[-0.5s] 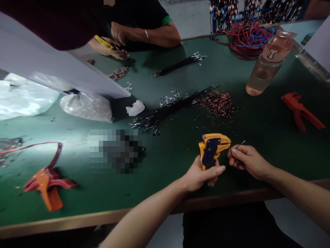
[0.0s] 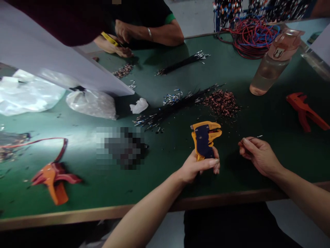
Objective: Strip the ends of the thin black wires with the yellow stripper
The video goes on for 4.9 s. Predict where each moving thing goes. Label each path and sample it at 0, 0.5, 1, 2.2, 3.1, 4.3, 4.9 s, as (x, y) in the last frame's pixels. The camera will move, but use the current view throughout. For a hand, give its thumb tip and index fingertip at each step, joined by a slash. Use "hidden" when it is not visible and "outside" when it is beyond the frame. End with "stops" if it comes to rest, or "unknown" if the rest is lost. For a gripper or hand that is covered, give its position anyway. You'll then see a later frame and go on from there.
yellow and navy wire stripper: (204, 140) (203, 138) (212, 147) (211, 149) (210, 146) (209, 145) (201, 140)
thin black wire: (250, 138) (253, 145) (254, 154) (250, 158) (252, 159) (253, 158) (260, 134)
left hand: (218, 163)/(216, 159) (219, 160)/(218, 151) (229, 172)/(227, 158) (232, 167)/(222, 170) (228, 169)/(224, 160) (227, 162)/(218, 164) (211, 169)/(218, 154)
right hand: (242, 139)/(239, 146) (238, 147)/(239, 158) (238, 154)/(236, 163) (234, 156)/(232, 166) (235, 157)/(234, 166) (236, 156)/(237, 166) (240, 135)/(243, 145)

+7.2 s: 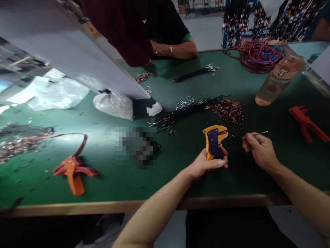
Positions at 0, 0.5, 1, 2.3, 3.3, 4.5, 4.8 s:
yellow and navy wire stripper: (214, 143) (216, 145) (216, 144) (217, 146) (214, 143) (221, 153) (220, 150)
thin black wire: (255, 135) (255, 148) (250, 155) (250, 156) (260, 145) (256, 139) (255, 139)
left hand: (226, 164)/(225, 155) (230, 168)/(228, 157) (232, 167)/(229, 156) (233, 166)/(228, 161) (227, 165)/(226, 157) (237, 174)/(226, 175) (237, 167)/(223, 175)
right hand: (245, 134)/(242, 141) (239, 149)/(239, 158) (236, 152)/(236, 160) (234, 152)/(235, 162) (245, 143)/(243, 156) (244, 139)/(243, 150) (245, 137)/(242, 146)

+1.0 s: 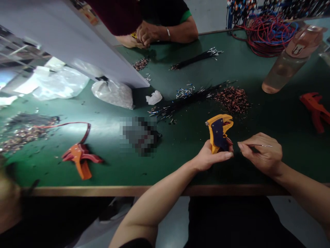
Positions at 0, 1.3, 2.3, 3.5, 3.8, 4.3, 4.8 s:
yellow and navy wire stripper: (218, 133) (219, 135) (216, 131) (223, 142) (222, 138) (205, 125) (207, 127)
thin black wire: (255, 145) (254, 145) (267, 133) (262, 127) (261, 127) (254, 132) (250, 137)
left hand: (234, 156)/(231, 145) (235, 155)/(231, 151) (230, 154)/(229, 146) (240, 164)/(228, 165) (240, 156)/(224, 164) (225, 142)/(221, 138) (227, 143)/(222, 139)
right hand: (239, 141)/(239, 149) (237, 141)/(238, 151) (250, 132)/(247, 145) (249, 127)/(247, 140) (250, 125)/(246, 136) (244, 131)/(245, 143) (237, 143)/(235, 144)

